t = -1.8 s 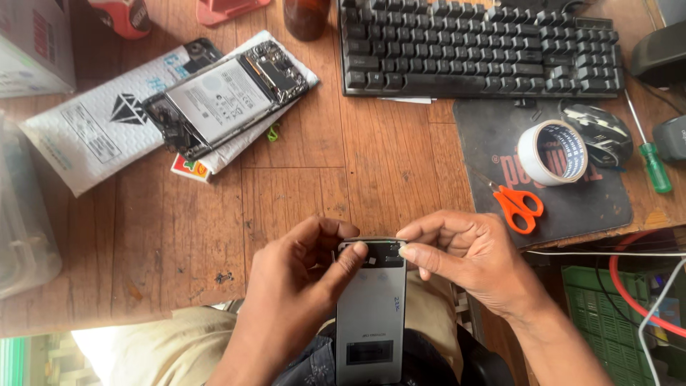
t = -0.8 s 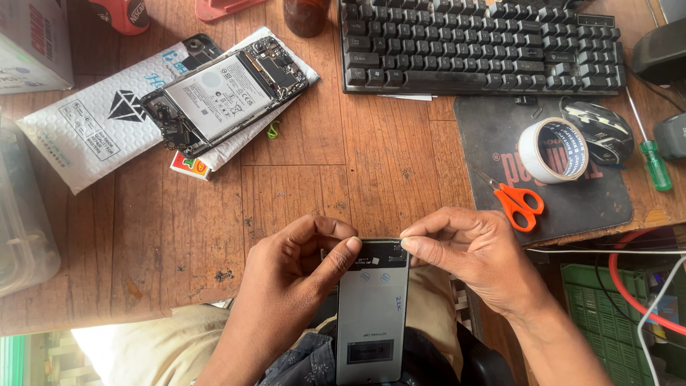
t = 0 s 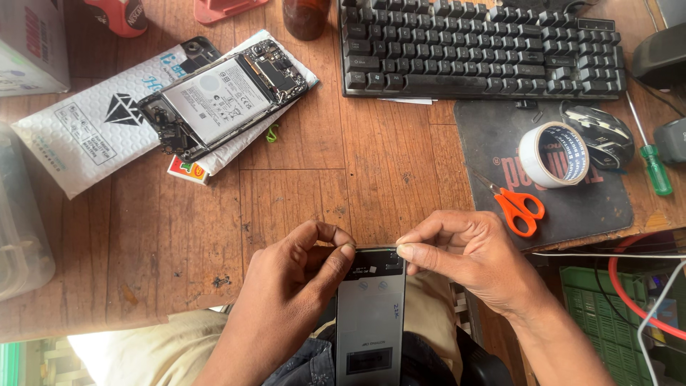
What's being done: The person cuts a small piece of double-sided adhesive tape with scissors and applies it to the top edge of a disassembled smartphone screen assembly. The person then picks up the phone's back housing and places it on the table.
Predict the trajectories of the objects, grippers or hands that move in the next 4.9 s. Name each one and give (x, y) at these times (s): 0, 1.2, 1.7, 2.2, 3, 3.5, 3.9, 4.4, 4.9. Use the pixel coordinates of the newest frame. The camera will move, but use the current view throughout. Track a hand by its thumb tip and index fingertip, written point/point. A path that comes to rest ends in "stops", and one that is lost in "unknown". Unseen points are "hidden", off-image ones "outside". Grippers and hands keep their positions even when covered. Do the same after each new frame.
left hand: (351, 251)/(350, 253) (353, 261)/(351, 245) (350, 264)/(355, 229) (349, 263)/(361, 228) (352, 263)/(358, 225) (353, 266)/(355, 232) (352, 269)/(351, 224) (369, 260)/(351, 223) (361, 258)/(346, 217)
right hand: (409, 250)/(402, 248) (411, 249)/(397, 237) (407, 256)/(394, 212) (406, 259)/(397, 215) (392, 250)/(381, 241) (389, 258)/(378, 246) (388, 264)/(374, 245) (384, 291)/(373, 260) (407, 275)/(404, 243)

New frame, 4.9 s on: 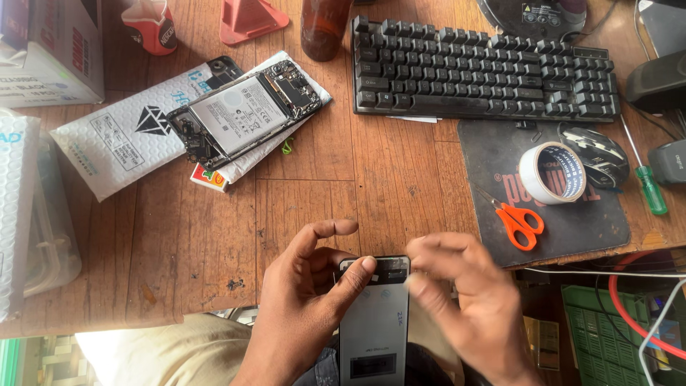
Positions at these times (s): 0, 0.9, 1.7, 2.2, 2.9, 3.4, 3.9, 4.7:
smartphone screen assembly: (374, 326) (375, 294) (376, 295) (374, 301) (382, 308) (377, 299) (369, 290) (322, 265)
left hand: (367, 267)/(353, 228) (376, 273)/(342, 235) (363, 270)/(321, 230) (358, 259)/(316, 213) (351, 255)/(321, 205) (350, 251)/(323, 201) (339, 233)/(314, 186) (306, 258)/(299, 230)
right hand: (411, 285)/(408, 254) (424, 253)/(408, 237) (415, 247)/(406, 229) (402, 250)/(396, 236) (408, 241)/(396, 232) (389, 243)/(386, 230) (397, 221)/(384, 210) (371, 197)/(352, 188)

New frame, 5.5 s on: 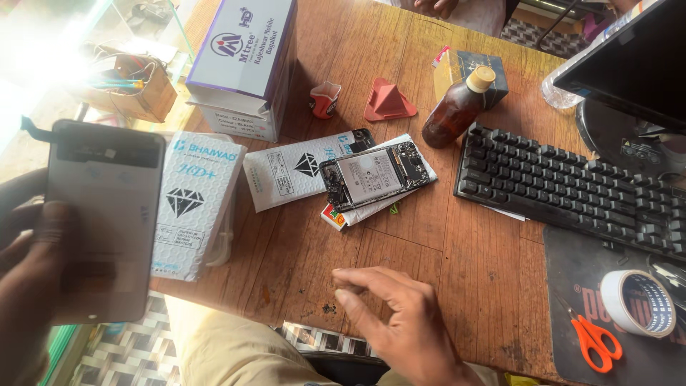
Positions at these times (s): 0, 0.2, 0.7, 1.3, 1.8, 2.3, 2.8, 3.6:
smartphone screen assembly: (102, 223) (153, 201) (212, 196) (221, 198) stops
phone housing with exposed battery: (374, 176) (374, 176) (374, 176) (374, 176) (374, 176) (374, 176) (396, 170) (428, 212)
left hand: (70, 210)/(97, 220) (118, 178)/(127, 163) (204, 175)/(181, 140) (362, 189)/(352, 166) (357, 201)/(344, 170) (362, 208)/(334, 172) (411, 202)/(397, 139) (461, 224)/(446, 185)
right hand: (344, 299)/(340, 276) (332, 298)/(330, 277) (419, 277)/(418, 260) (472, 307)/(470, 291) (459, 307)/(456, 292) (459, 309)/(456, 292) (467, 311)/(462, 294) (481, 318)/(480, 292)

